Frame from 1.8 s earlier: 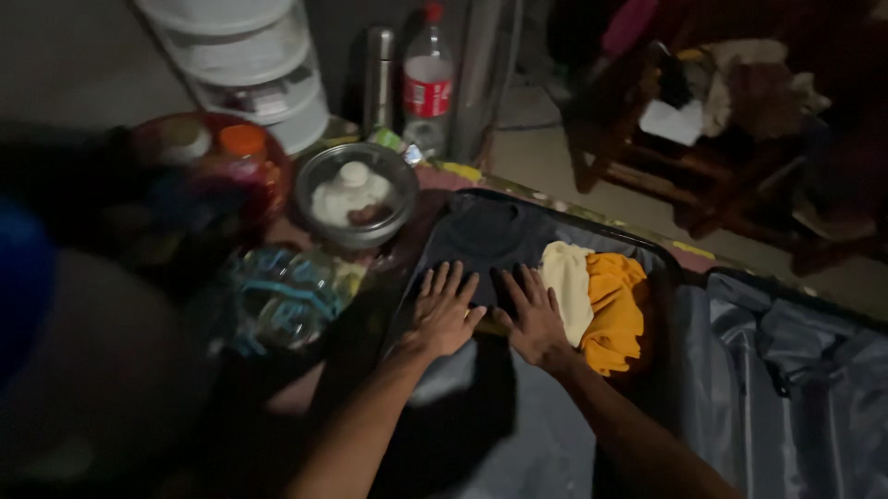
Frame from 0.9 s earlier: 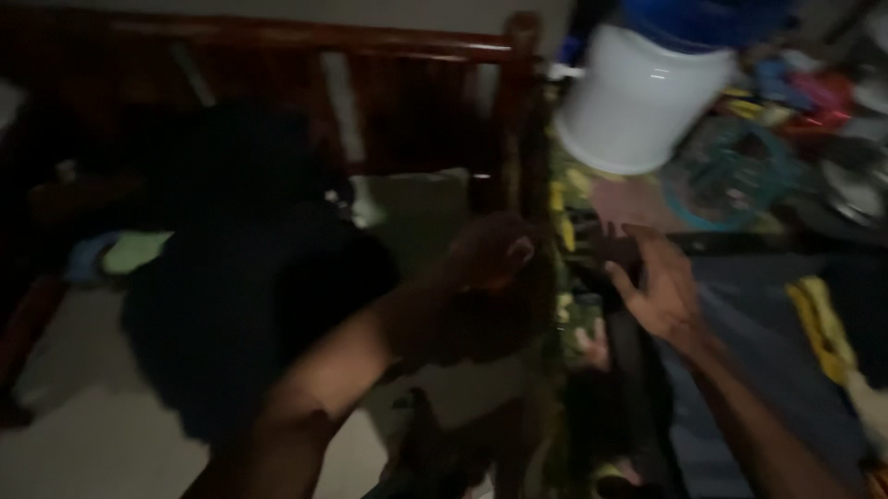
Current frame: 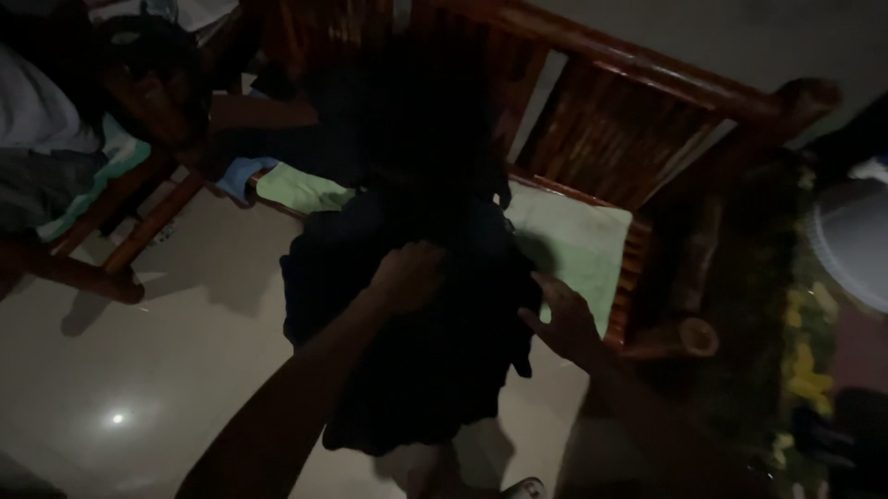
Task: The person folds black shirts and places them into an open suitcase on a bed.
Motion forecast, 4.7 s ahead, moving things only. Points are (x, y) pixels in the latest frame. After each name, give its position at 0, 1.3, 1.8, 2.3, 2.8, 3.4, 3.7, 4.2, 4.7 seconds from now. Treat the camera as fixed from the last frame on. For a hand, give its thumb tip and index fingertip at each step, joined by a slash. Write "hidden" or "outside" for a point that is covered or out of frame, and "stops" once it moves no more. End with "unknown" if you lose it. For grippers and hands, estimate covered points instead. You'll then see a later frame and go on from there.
black T-shirt: (409, 326) (409, 294) (413, 291) (546, 302) outside hidden outside hidden outside
left hand: (435, 275)/(436, 263) (445, 286)/(447, 270) (481, 265)/(483, 262) (637, 130)/(637, 118) outside unknown
right hand: (519, 311)/(534, 272) (522, 278)/(532, 287) (502, 280)/(504, 262) (583, 245)/(561, 252) outside unknown

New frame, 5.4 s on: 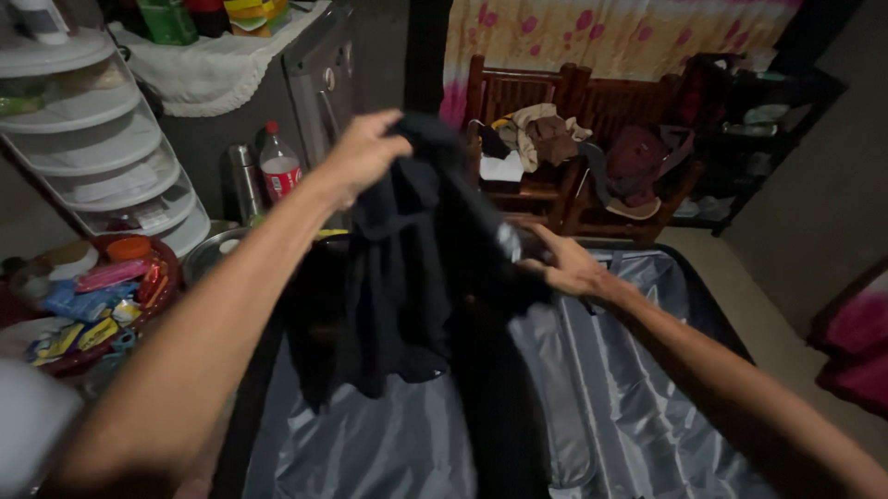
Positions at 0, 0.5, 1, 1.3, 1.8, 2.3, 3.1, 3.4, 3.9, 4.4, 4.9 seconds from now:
black T-shirt: (416, 263) (477, 287) (507, 260) (504, 274) (485, 264) (467, 331) (464, 322) (462, 325) (468, 361) (473, 334) (474, 338)
left hand: (413, 147)/(426, 131) (484, 275)/(489, 219) (360, 265)/(357, 254) (333, 265)/(337, 255) (283, 187)/(301, 197) (390, 373)/(391, 355) (383, 441)/(389, 409) (374, 417)/(375, 414) (354, 454)/(354, 422) (371, 345)/(352, 352) (362, 342)/(337, 340)
right hand: (520, 266)/(515, 220) (544, 155)/(524, 129) (736, 132)/(729, 123) (732, 165)/(715, 165) (730, 129)/(712, 113) (589, 349)/(586, 343) (569, 436)/(572, 395) (599, 405)/(598, 385) (601, 474)/(597, 438) (607, 379)/(613, 381) (630, 361)/(616, 362)

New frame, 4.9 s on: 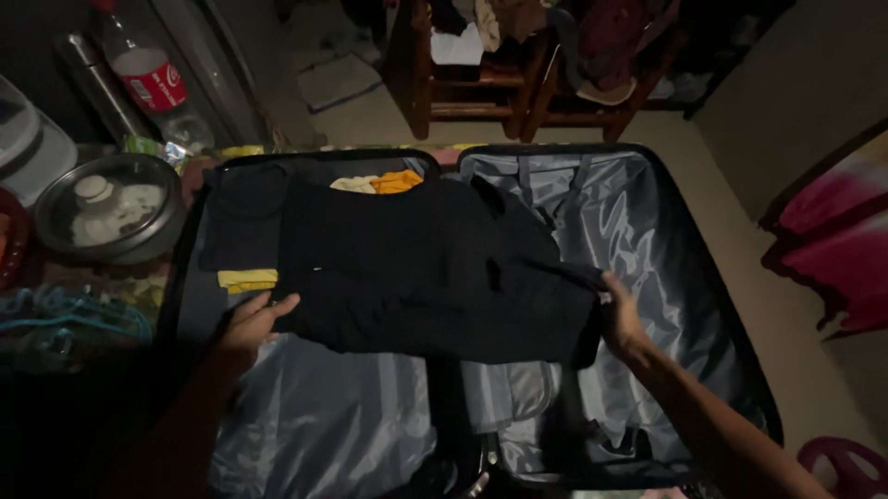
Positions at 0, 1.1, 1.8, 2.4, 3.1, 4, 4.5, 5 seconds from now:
black T-shirt: (430, 274) (434, 300) (443, 332) (442, 317) (443, 323) (454, 330) (448, 317) (454, 328)
left hand: (296, 296)/(271, 291) (263, 341)/(236, 343) (349, 321)/(337, 307) (510, 329)/(506, 312) (509, 342)/(494, 333) (364, 275)/(365, 231) (330, 267)/(329, 252) (301, 298)/(304, 297)
right hand: (602, 284)/(588, 283) (643, 333)/(644, 345) (613, 345)/(606, 327) (566, 323)/(560, 303) (568, 365)/(562, 352) (540, 257)/(540, 224) (563, 216)/(563, 208) (630, 264)/(624, 260)

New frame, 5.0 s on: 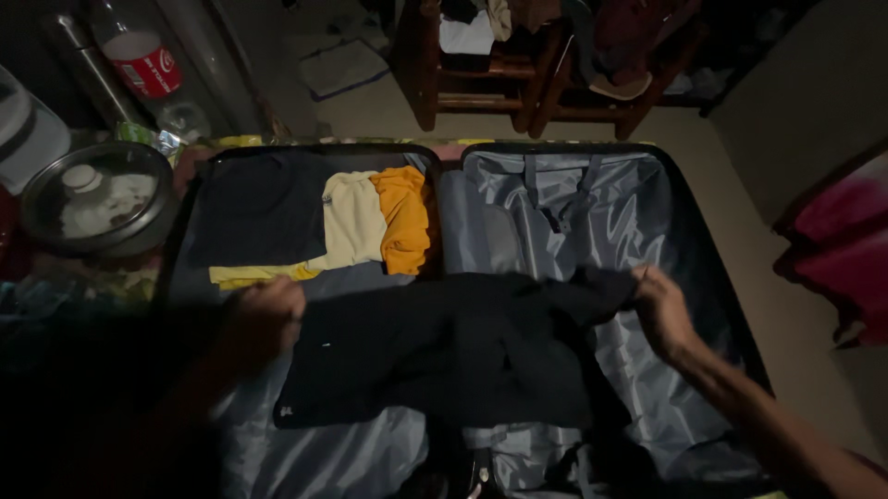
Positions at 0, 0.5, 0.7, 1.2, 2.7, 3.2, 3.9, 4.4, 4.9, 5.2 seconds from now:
black T-shirt: (451, 347) (446, 360) (456, 364) (444, 356) (441, 363) (422, 369) (465, 380) (454, 359) (459, 363) (444, 368)
left hand: (292, 310)/(295, 310) (352, 359)/(325, 350) (445, 332)/(435, 314) (544, 365)/(534, 342) (325, 361)/(258, 362) (331, 365)/(305, 358) (413, 340)/(401, 314) (405, 318)/(397, 306) (403, 350)/(409, 357) (385, 352)/(397, 339)
right hand: (637, 286)/(631, 282) (573, 368)/(570, 327) (542, 361)/(556, 326) (574, 365)/(568, 347) (535, 384)/(523, 348) (496, 368)/(495, 329) (449, 344)/(454, 317) (474, 330)/(472, 311) (486, 334)/(492, 311) (515, 331)/(513, 305)

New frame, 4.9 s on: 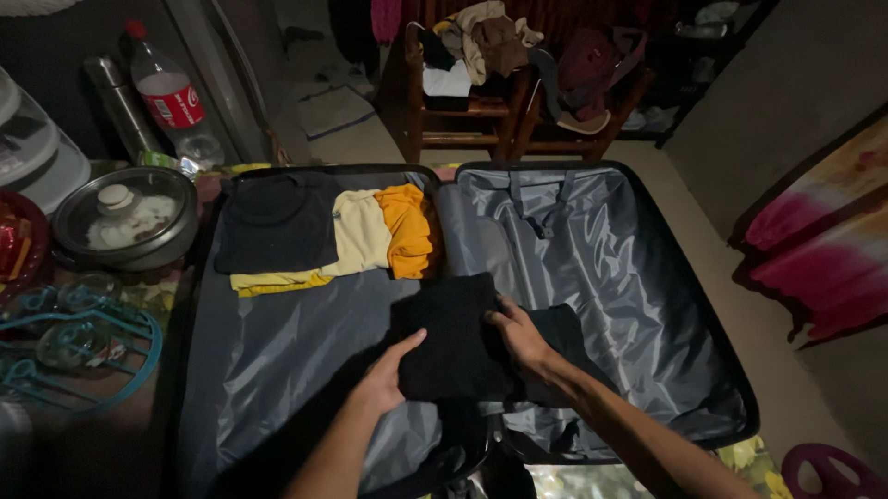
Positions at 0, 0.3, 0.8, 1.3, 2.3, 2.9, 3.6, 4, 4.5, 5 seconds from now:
black T-shirt: (472, 342) (461, 340) (528, 331) (543, 341) (543, 345) (602, 299) (334, 264) (305, 227) (351, 186) (375, 205)
left hand: (423, 330)/(424, 344) (411, 325)/(417, 318) (540, 288)/(546, 294) (555, 369)/(539, 337) (538, 333)/(492, 319) (638, 329)/(621, 286) (298, 259)/(325, 267) (260, 196)/(238, 210) (306, 160)/(306, 170) (343, 188)/(332, 199)
right hand: (493, 313)/(496, 297) (520, 302)/(516, 285) (545, 316)/(527, 309) (593, 320)/(572, 332) (572, 348)/(588, 317) (604, 291)/(585, 287) (389, 229)/(358, 228) (363, 198)/(358, 206) (404, 178)/(405, 168) (422, 198)/(424, 187)

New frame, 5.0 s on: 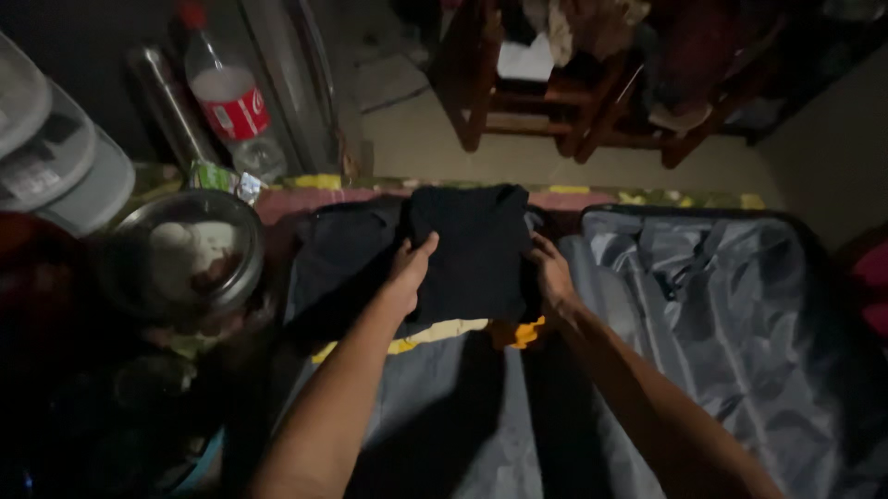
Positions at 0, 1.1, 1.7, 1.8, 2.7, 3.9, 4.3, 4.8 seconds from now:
black T-shirt: (472, 256) (464, 277) (426, 294) stops
left hand: (436, 234)/(415, 238) (459, 276)/(438, 241) (351, 425)/(324, 391) outside/(258, 498) outside unknown
right hand: (531, 253)/(529, 234) (466, 274)/(473, 238) (379, 380)/(369, 315) (304, 476)/(280, 401) outside outside outside outside

